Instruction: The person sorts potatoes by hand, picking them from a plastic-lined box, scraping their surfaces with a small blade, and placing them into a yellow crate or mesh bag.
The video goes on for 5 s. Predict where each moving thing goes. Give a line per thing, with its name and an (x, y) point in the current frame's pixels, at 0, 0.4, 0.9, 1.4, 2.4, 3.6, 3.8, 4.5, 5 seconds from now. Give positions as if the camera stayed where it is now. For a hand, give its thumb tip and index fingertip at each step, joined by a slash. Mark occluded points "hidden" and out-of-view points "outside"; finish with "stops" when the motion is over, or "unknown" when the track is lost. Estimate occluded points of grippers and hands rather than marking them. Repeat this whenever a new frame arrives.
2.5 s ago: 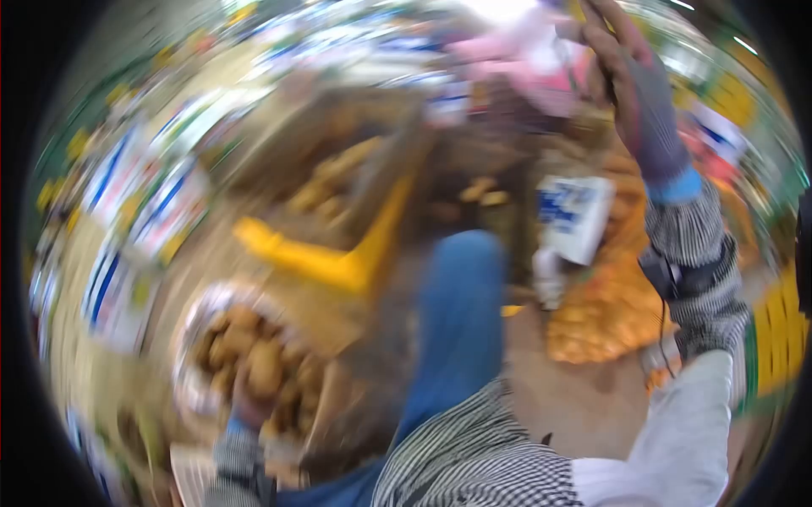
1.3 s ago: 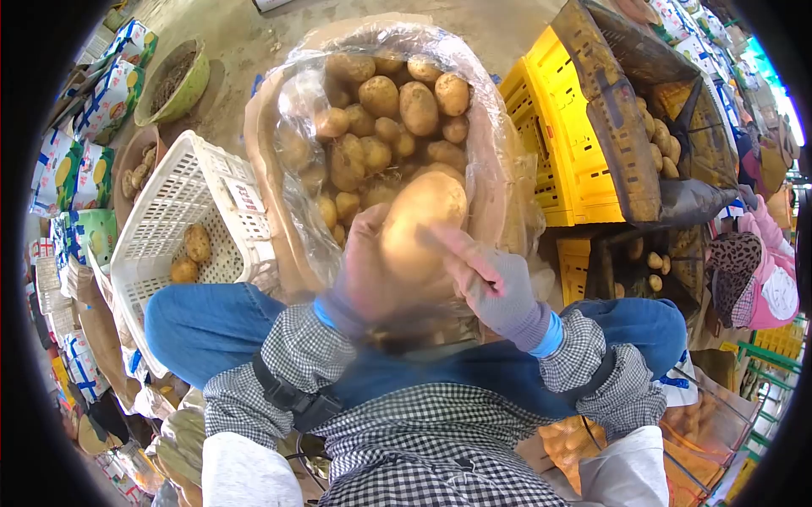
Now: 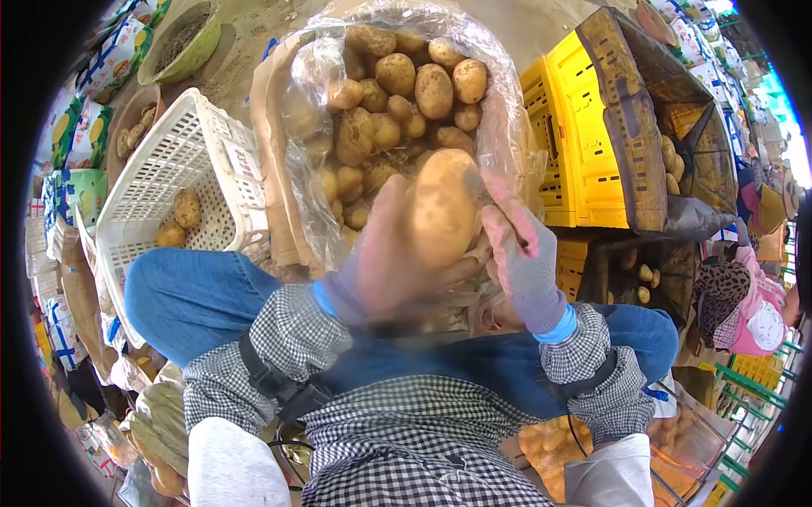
large oval potato: (444, 208) (448, 216) (438, 208) (427, 207) (463, 222) (473, 219) (462, 224) (700, 164) (671, 140)
small scraping blade with green cord: (476, 185) (478, 184) (432, 232) (445, 212) hidden hidden hidden (669, 193) (623, 151)
left hand: (413, 185)/(464, 188) (442, 232)/(469, 194) (421, 198)/(453, 194) (405, 187)/(442, 184) (486, 260)/(474, 172) (478, 254)/(456, 180) (462, 233)/(461, 194) (394, 124)/(392, 92) (379, 67)/(378, 61)
right hand: (488, 217)/(485, 178) (484, 228)/(478, 181) (459, 263)/(444, 224) (463, 250)/(453, 209) (454, 261)/(478, 183) (507, 211)/(491, 181) (480, 228)/(470, 191) (703, 182)/(700, 169) (608, 185)/(605, 152)

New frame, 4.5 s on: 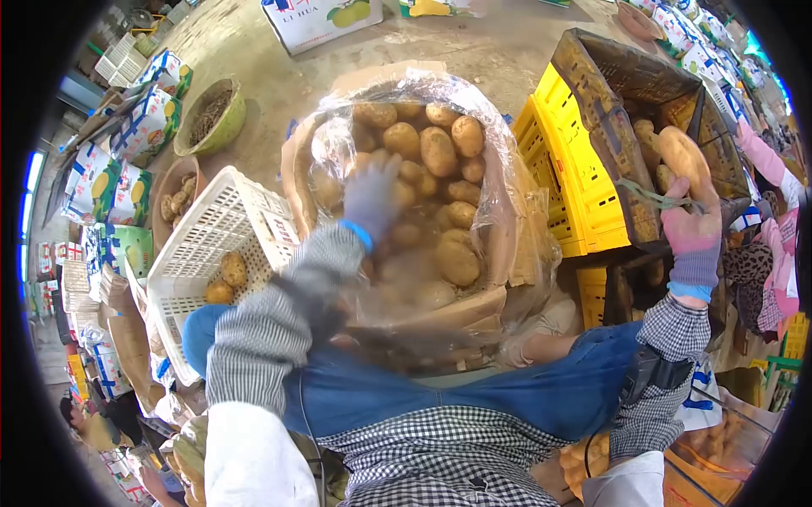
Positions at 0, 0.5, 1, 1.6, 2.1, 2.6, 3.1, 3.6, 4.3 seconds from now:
large oval potato: (683, 158) (649, 145) (649, 145) hidden hidden hidden hidden hidden hidden
long smooth potato: hidden (388, 160) (447, 238) (454, 249) (444, 226) (448, 237) (447, 234) (473, 238) (467, 244)
small scraping blade with green cord: (660, 198) (582, 176) (547, 214) (500, 263) (513, 208) (453, 243) (511, 236) hidden hidden
left hand: (400, 189)/(395, 163) (371, 152)/(374, 142) (417, 241)/(432, 205) (453, 287)/(445, 210) (408, 217)/(446, 198) (414, 228)/(450, 212) (433, 247)/(434, 205) (443, 277)/(442, 207) (432, 282)/(438, 218)
right hand: (689, 176)/(685, 164) (569, 211)/(567, 181) (503, 247)/(478, 215) (469, 289)/(470, 221) (510, 237)/(521, 185) (473, 266)/(463, 226) (518, 226)/(518, 198) (496, 259)/(479, 208) (480, 277)/(478, 211)

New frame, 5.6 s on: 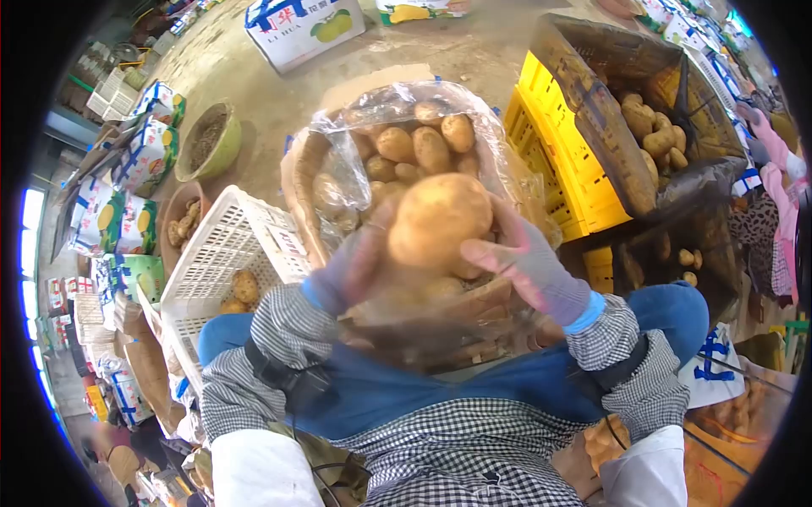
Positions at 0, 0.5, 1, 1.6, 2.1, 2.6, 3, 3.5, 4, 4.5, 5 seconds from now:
large pear-shaped potato: (440, 222) (450, 239) (444, 243) (441, 238) (432, 240) (436, 230) (448, 237) (441, 237) stops
small scraping blade with green cord: hidden hidden (505, 204) (453, 228) (492, 208) (485, 178) (496, 180) (506, 181) (450, 236) (464, 228) (477, 218)
left hand: (387, 190)/(440, 197) (455, 263)/(438, 216) (444, 254)/(431, 224) (450, 263)/(427, 225) (453, 272)/(416, 212) (455, 286)/(422, 197) (451, 272)/(439, 218) (432, 252)/(436, 220) (431, 253)/(424, 223) (432, 257)/(425, 227) (440, 261)/(420, 218)
right hand: (473, 241)/(465, 193) (465, 252)/(471, 211) (507, 213)/(499, 192) (471, 251)/(458, 213) (498, 219)/(488, 193) (467, 266)/(471, 185) (465, 235)/(482, 193) (503, 202)/(505, 170) (463, 255)/(453, 223) (466, 257)/(459, 228) (482, 241)/(476, 222)

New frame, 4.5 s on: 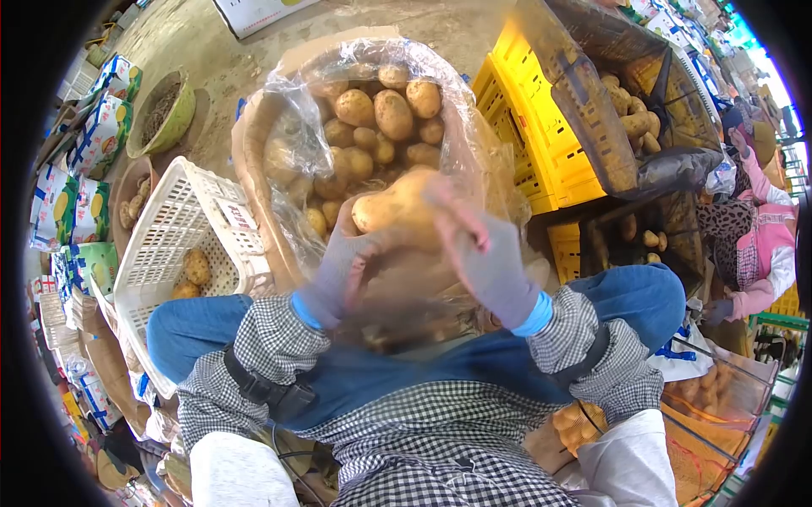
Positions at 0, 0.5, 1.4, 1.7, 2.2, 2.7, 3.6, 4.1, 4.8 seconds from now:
large pear-shaped potato: (405, 207) (407, 205) (443, 216) (776, 234) hidden hidden hidden hidden hidden
large dirt-speckled potato: (329, 86) (329, 86) (329, 86) (349, 95) (386, 114) (427, 137) (381, 219) (397, 226) (406, 216)
small scraping blade with green cord: (435, 196) (447, 186) (670, 239) (720, 259) (740, 235) (761, 203) hidden hidden hidden
left hand: (397, 229)/(388, 195) (407, 234)/(383, 185) (408, 236)/(409, 179) (368, 205)/(362, 193) (408, 115)/(393, 98) (411, 136)/(418, 132) (368, 211)/(421, 204) (381, 213)/(428, 203) (438, 248)/(372, 174)
right hand: (437, 229)/(429, 196) (453, 212)/(446, 191) (478, 197)/(442, 186) (779, 266)/(771, 217) (670, 282)/(661, 274) (776, 208)/(768, 167) (423, 238)/(409, 198) (432, 248)/(419, 217) (459, 203)/(442, 177)

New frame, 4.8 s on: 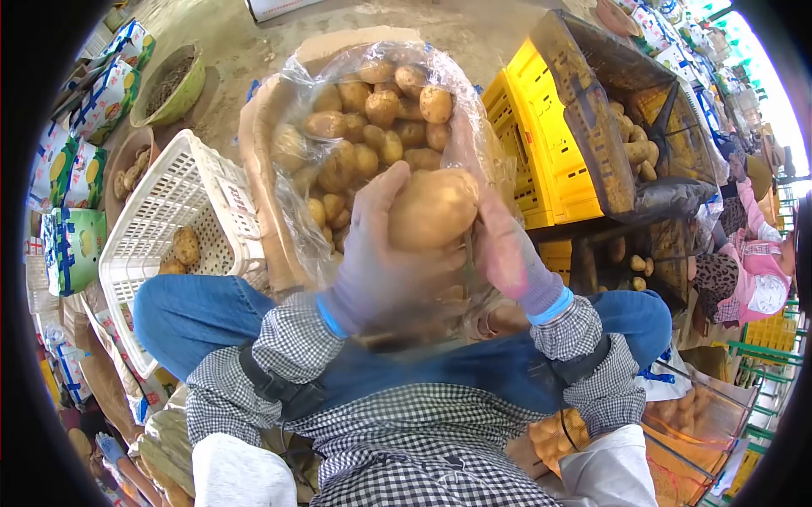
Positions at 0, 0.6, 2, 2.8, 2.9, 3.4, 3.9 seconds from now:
large dirt-speckled potato: (433, 209) (433, 213) (434, 221) (439, 217) (437, 216) (419, 220) (412, 220)
small scraping blade with green cord: hidden (491, 168) (451, 209) (434, 232) (471, 192) (402, 241) (431, 207)
left hand: (449, 247)/(396, 168) (410, 232)/(439, 188) (426, 257)/(425, 192) (439, 249)/(418, 183) (446, 254)/(425, 181) (395, 201)/(447, 206) (390, 197)/(426, 196)
right hand: (474, 206)/(456, 180) (495, 204)/(503, 153) (464, 235)/(454, 200) (461, 255)/(453, 214) (476, 226)/(474, 186) (427, 263)/(411, 230) (441, 239)/(430, 209)

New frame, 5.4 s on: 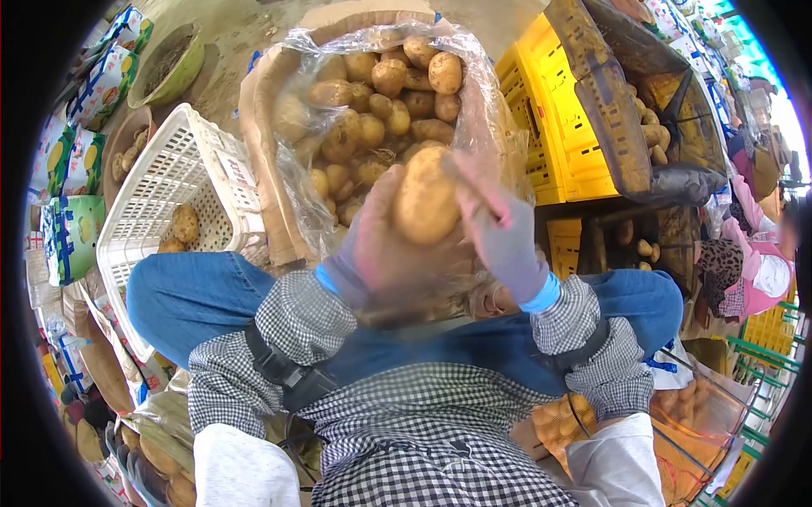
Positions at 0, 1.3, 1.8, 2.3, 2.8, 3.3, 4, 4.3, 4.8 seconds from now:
large dirt-speckled potato: (429, 195) (424, 199) (423, 200) (410, 189) (396, 185) (435, 188) (470, 188) (470, 197) (454, 216)
small scraping blade with green cord: (452, 169) (442, 178) (443, 176) (420, 213) (426, 206) (464, 182) (524, 145) hidden hidden
left hand: (401, 171)/(449, 171) (399, 172)/(436, 169) (396, 178)/(441, 180) (405, 193)/(425, 174) (397, 190)/(415, 169) (403, 150)/(436, 150) (472, 246)/(443, 141) (462, 253)/(452, 148) (465, 230)/(446, 164)
right hand: (458, 195)/(455, 162) (451, 206)/(444, 170) (451, 207)/(442, 174) (433, 239)/(415, 213) (435, 235)/(414, 205) (456, 218)/(458, 167) (477, 245)/(498, 143) (481, 245)/(499, 151) (458, 263)/(472, 173)

